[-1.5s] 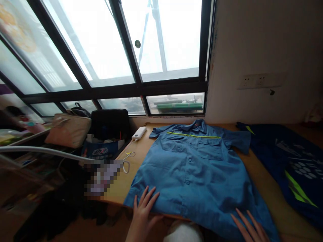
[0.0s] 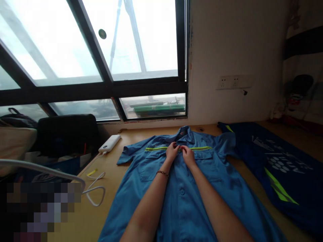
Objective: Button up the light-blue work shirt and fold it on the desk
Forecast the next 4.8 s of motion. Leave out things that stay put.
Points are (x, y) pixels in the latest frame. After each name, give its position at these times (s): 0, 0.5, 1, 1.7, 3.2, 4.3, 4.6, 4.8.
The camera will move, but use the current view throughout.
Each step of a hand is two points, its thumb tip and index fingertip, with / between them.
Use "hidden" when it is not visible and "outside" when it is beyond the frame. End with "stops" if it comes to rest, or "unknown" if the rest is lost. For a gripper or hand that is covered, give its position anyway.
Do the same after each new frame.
left hand: (179, 146)/(177, 143) (178, 144)/(176, 145) (178, 145)/(176, 146) (178, 147)/(175, 148) (176, 145)/(174, 146) (180, 163)/(178, 162) (181, 163)/(178, 167) (182, 163)/(177, 167)

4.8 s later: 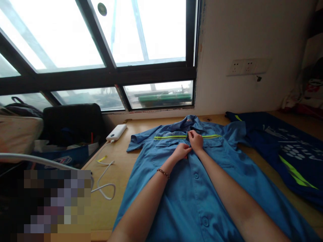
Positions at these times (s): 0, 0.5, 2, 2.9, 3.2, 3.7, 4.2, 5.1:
left hand: (193, 149)/(188, 153) (190, 145)/(186, 148) (187, 152)/(192, 147) (191, 150)/(191, 149) (192, 147)/(191, 148) (194, 146)/(193, 155) (195, 156)/(192, 158) (193, 149)/(190, 149)
right hand: (190, 132)/(189, 134) (195, 143)/(195, 146) (194, 147)/(194, 145) (195, 149)/(194, 144) (197, 149)/(194, 143) (200, 149)/(196, 143) (197, 147)/(192, 143) (198, 145)/(197, 140)

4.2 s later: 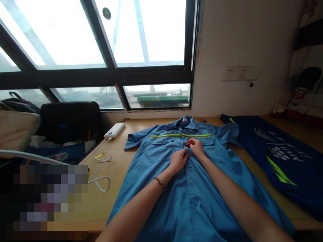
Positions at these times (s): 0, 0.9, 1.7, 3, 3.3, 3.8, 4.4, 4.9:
left hand: (189, 155)/(187, 157) (188, 148)/(185, 149) (190, 149)/(187, 145) (190, 149)/(187, 146) (190, 150)/(188, 146) (193, 151)/(191, 143) (197, 164)/(193, 168) (190, 156)/(192, 155)
right hand: (191, 146)/(187, 143) (192, 144)/(191, 140) (192, 149)/(191, 145) (188, 151)/(190, 141) (188, 151)/(192, 142) (194, 148)/(194, 141) (200, 144)/(200, 140) (188, 155)/(183, 153)

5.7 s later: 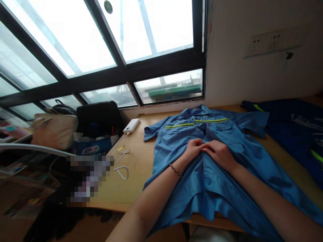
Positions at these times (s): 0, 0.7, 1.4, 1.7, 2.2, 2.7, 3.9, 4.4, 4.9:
light-blue work shirt: (206, 163) (206, 162) (207, 162) (204, 163) (202, 163) (205, 163) (207, 169) (169, 134) (144, 110)
left hand: (208, 145)/(202, 148) (208, 143)/(206, 144) (212, 152)/(207, 155) (204, 151)/(206, 152) (205, 151)/(207, 152) (206, 150)/(205, 154) (208, 150)/(215, 146) unknown
right hand: (205, 149)/(205, 149) (207, 145)/(211, 147) (212, 140)/(212, 139) (201, 154)/(201, 151) (203, 156)/(200, 151) (206, 155)/(204, 150) (203, 159)/(200, 146) unknown

